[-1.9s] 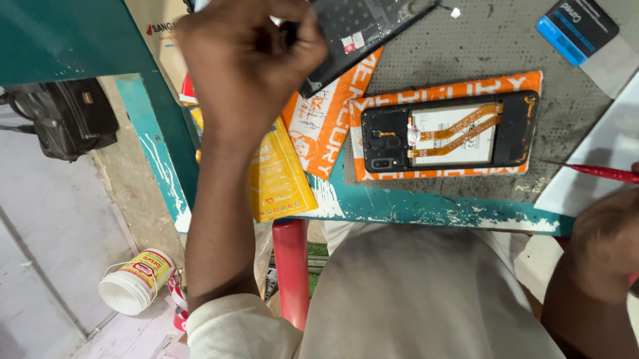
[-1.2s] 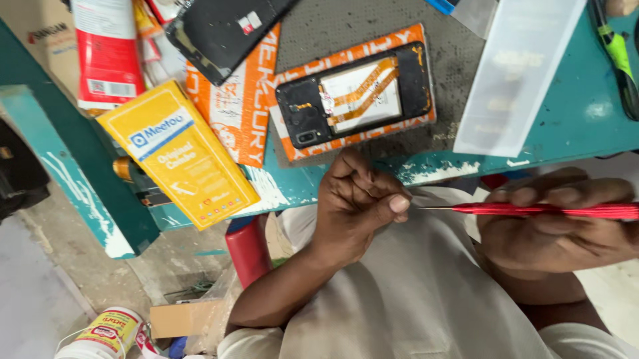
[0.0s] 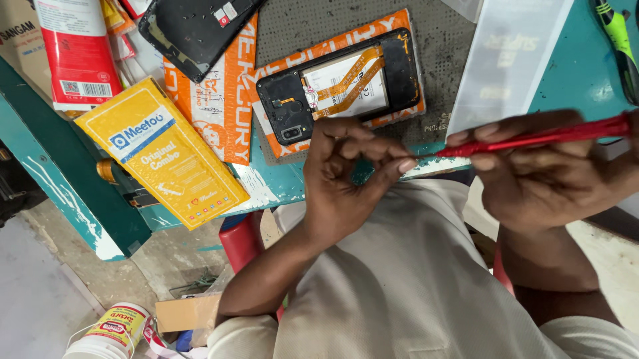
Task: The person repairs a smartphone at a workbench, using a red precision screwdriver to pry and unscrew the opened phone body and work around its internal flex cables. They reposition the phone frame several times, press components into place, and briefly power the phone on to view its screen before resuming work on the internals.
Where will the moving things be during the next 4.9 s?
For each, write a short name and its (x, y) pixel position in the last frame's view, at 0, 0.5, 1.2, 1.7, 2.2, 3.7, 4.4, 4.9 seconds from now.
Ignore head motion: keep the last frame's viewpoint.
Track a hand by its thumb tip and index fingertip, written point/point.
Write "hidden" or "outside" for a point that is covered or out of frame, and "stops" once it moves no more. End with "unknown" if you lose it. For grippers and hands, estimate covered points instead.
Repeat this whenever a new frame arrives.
red precision screwdriver: (534, 139) (494, 79) (479, 84) (456, 90) (448, 79) (506, 41) (452, 62) (441, 57)
left hand: (403, 162)/(369, 137) (365, 117)/(325, 98) (366, 119)/(327, 103) (367, 119)/(329, 103) (368, 119)/(331, 103) (410, 86)/(368, 45) (386, 85)/(368, 32) (398, 88)/(367, 28)
right hand: (485, 142)/(537, 123) (465, 79)/(506, 56) (452, 84)/(540, 79) (429, 93)/(491, 86) (436, 90)/(467, 75) (469, 63)/(529, 29) (428, 68)/(483, 47) (422, 75)/(466, 52)

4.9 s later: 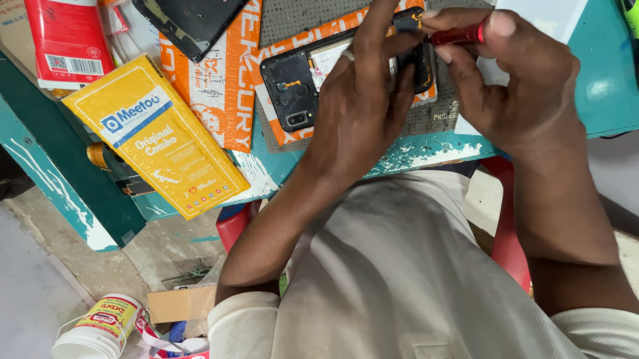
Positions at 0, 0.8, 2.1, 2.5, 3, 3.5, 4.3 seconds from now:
red precision screwdriver: (459, 35) (476, 20) (468, 27) (466, 25) (512, 85) (500, 96) (502, 97)
left hand: (407, 71)/(380, 2) (416, 85)/(361, 3) (418, 83)/outside (420, 78)/outside (169, 42)/(147, 2) (171, 31)/outside outside
right hand: (435, 56)/(492, 25) (450, 53)/outside (450, 51)/(507, 2) (436, 61)/(472, 5) (491, 101)/(538, 79) (494, 125)/(527, 110) (499, 123)/(515, 113)

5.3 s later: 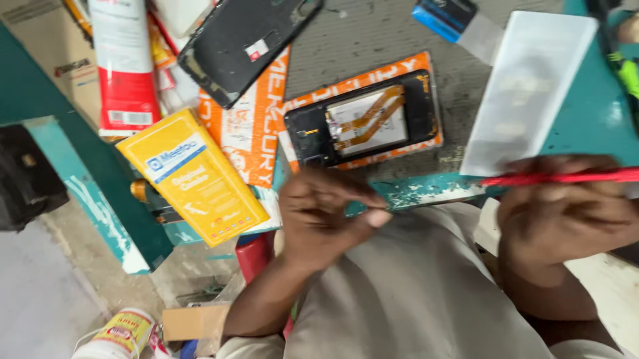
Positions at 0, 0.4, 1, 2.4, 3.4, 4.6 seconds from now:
red precision screwdriver: (564, 177) (546, 210) (533, 206) (454, 63) (452, 55) (520, 78)
left hand: (374, 213)/(346, 191) (411, 217)/(393, 192) (412, 214)/(392, 182) (410, 115)/(387, 52) (413, 154)/(374, 71) (406, 160)/(377, 94)
right hand: (548, 173)/(601, 167) (518, 210)/outside (502, 199)/(612, 202) (457, 85)/(478, 51) (454, 82)/(499, 50) (533, 86)/(525, 76)

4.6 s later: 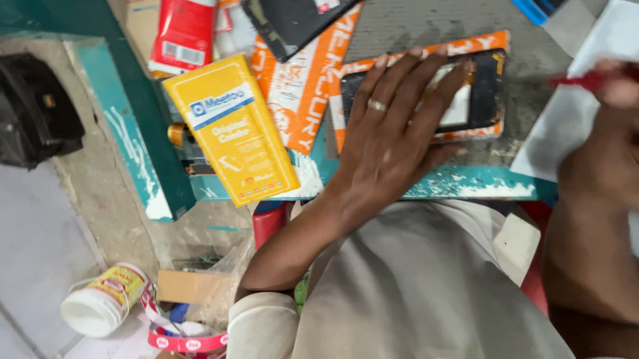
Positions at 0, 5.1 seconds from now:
red precision screwdriver: (594, 80) (570, 139)
right hand: (608, 90)/(601, 78) (595, 157)/(575, 153)

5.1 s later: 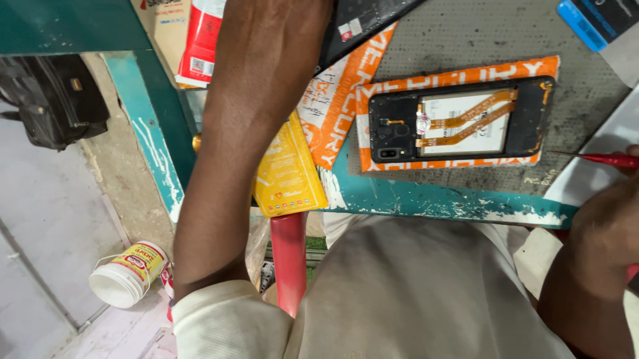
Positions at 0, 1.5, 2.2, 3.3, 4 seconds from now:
red precision screwdriver: (611, 160) (593, 241) (559, 258) (502, 223) (382, 124)
right hand: (638, 182)/(615, 174) (580, 239)/outside (542, 248)/outside (467, 224)/(554, 220) (432, 144)/(435, 128)

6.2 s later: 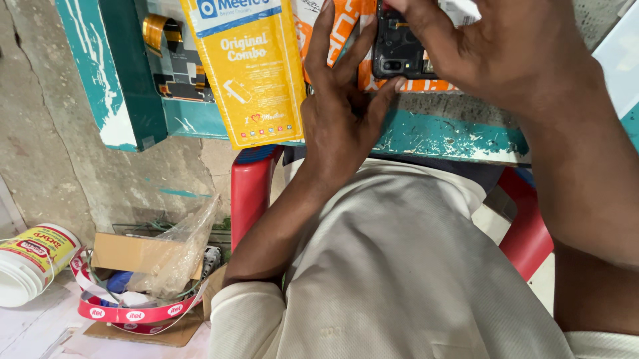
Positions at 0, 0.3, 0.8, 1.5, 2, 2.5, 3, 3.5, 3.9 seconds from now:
left hand: (396, 80)/(323, 25) (397, 82)/(327, 28) (401, 82)/(390, 61) (399, 84)/(390, 73) stops
right hand: (424, 27)/(438, 1) (424, 21)/outside (395, 25)/outside (390, 26)/outside (398, 29)/outside (390, 22)/outside outside outside outside

